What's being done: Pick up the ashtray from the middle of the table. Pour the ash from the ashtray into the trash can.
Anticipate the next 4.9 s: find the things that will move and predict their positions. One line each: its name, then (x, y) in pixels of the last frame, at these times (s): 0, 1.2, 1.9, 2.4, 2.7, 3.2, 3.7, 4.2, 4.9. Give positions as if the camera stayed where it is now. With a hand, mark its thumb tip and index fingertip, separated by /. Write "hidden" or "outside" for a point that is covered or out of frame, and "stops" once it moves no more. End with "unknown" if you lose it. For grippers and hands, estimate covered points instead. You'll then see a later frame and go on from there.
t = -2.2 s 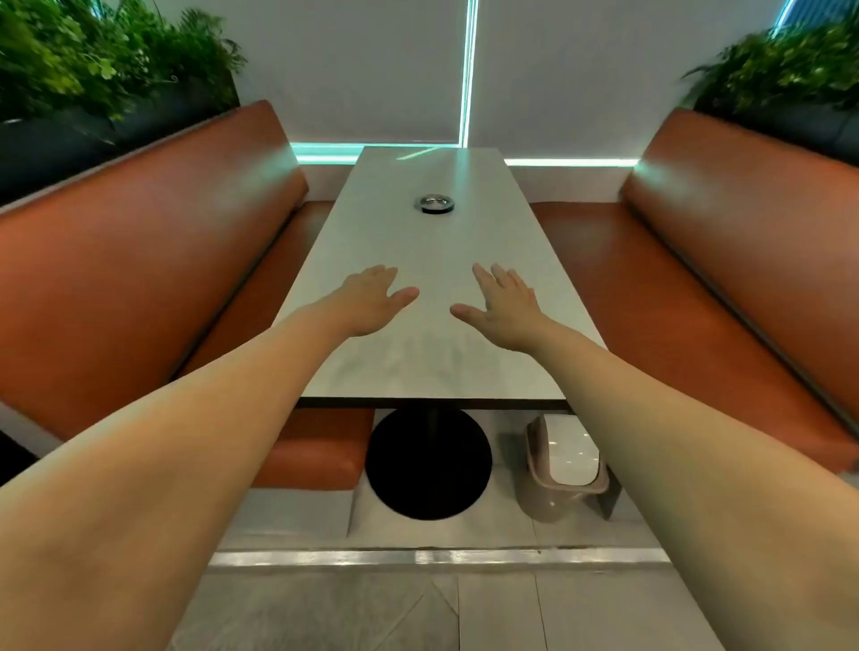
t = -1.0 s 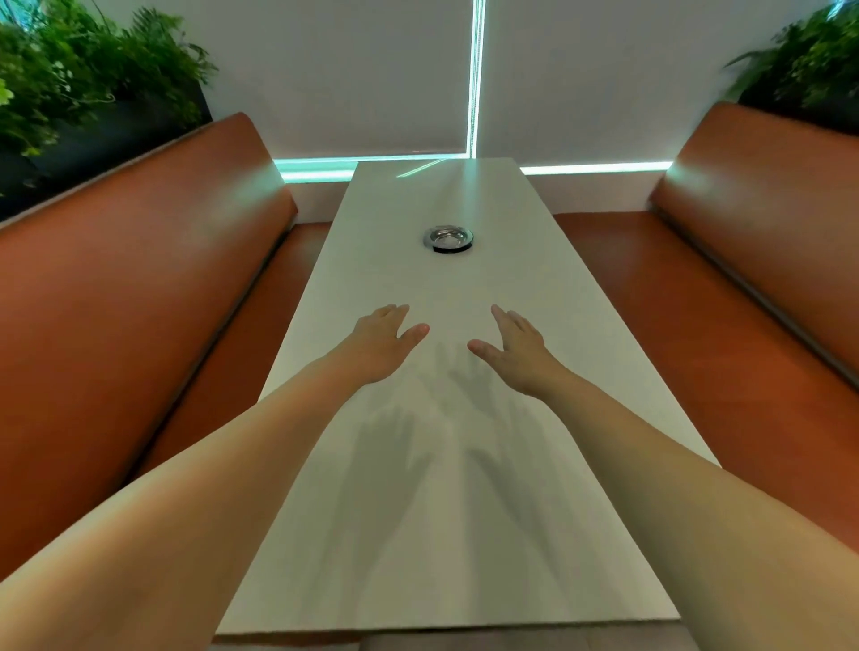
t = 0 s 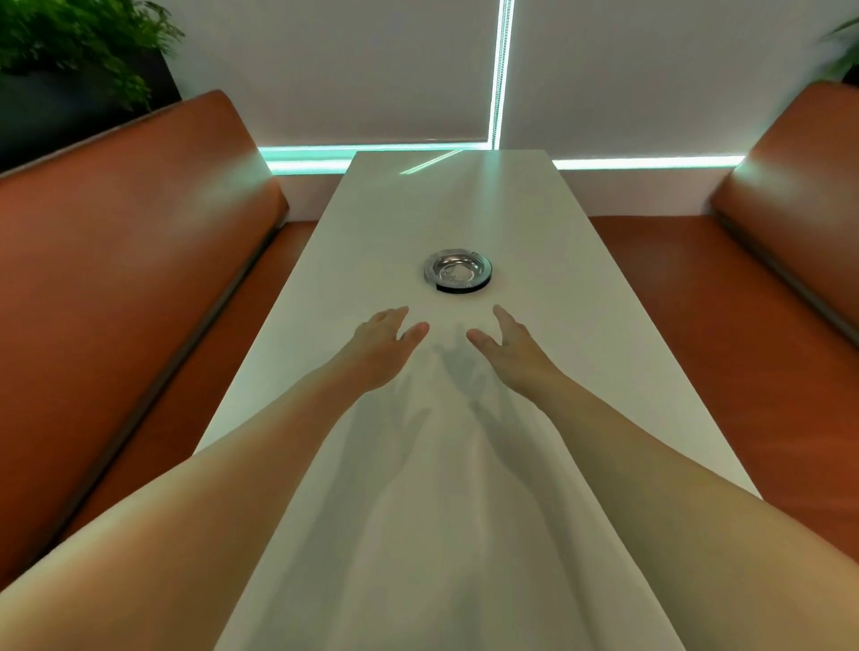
round metal ashtray: (458, 270) (460, 270) (473, 280) (548, 440) outside outside hidden outside outside
left hand: (424, 323)/(404, 306) (428, 275)/(426, 266) (434, 285)/(425, 274) (479, 440)/(470, 398) (641, 650)/(614, 550) outside unknown
right hand: (467, 327)/(493, 304) (484, 284)/(478, 280) (497, 294)/(502, 280) (593, 480)/(602, 442) outside unknown

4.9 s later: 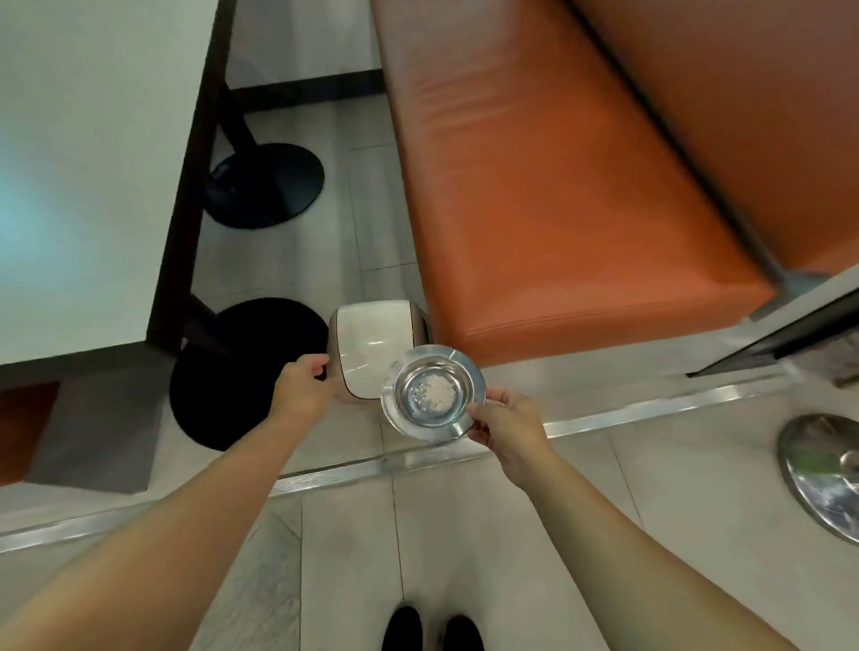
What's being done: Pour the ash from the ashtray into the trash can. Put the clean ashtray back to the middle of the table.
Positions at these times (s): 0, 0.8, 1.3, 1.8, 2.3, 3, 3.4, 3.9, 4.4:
round metal ashtray: (434, 393) (385, 383) (380, 369) (372, 366) (374, 375) (372, 385) (371, 367) (384, 355) (381, 356)
white trash can swing lid: (374, 348) (374, 348) (373, 311) (375, 312) (375, 312) (375, 311) (375, 316) (379, 338) (379, 337)
left hand: (337, 375)/(325, 355) (356, 348)/(337, 292) (352, 340)/(331, 304) (352, 339)/(344, 325) (352, 337)/(343, 322) (352, 337)/(342, 320) (351, 327)/(342, 319) (352, 325)/(344, 300) (345, 328)/(342, 310)
right hand: (467, 411)/(466, 397) (408, 387)/(409, 375) (397, 369)/(401, 360) (390, 365)/(384, 353) (387, 380)/(374, 372) (389, 377)/(377, 364) (394, 359)/(390, 357) (412, 359)/(413, 358) (411, 360)/(410, 357)

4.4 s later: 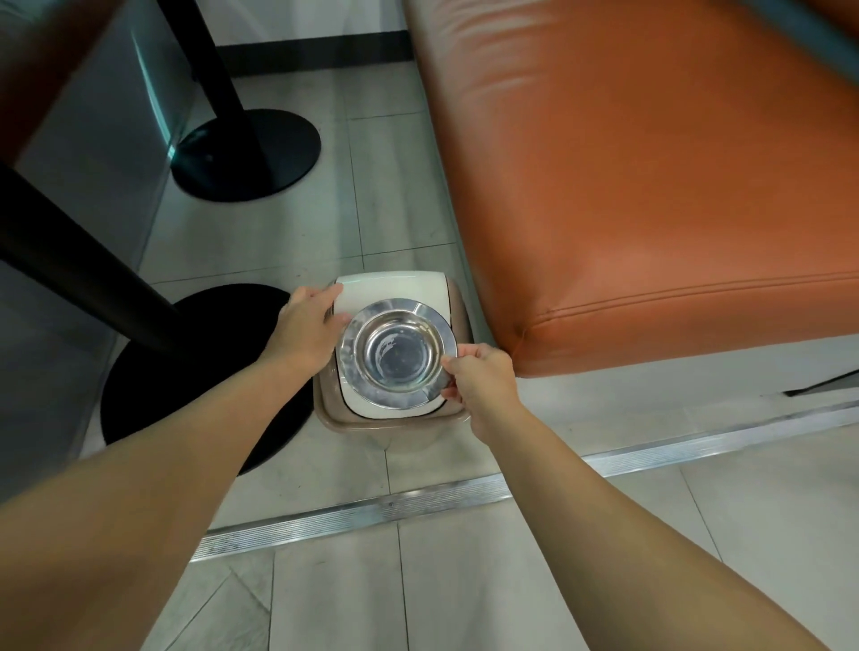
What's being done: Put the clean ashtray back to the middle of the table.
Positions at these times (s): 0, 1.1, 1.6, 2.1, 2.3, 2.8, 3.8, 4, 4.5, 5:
round metal ashtray: (397, 353) hidden hidden hidden hidden hidden hidden hidden hidden outside

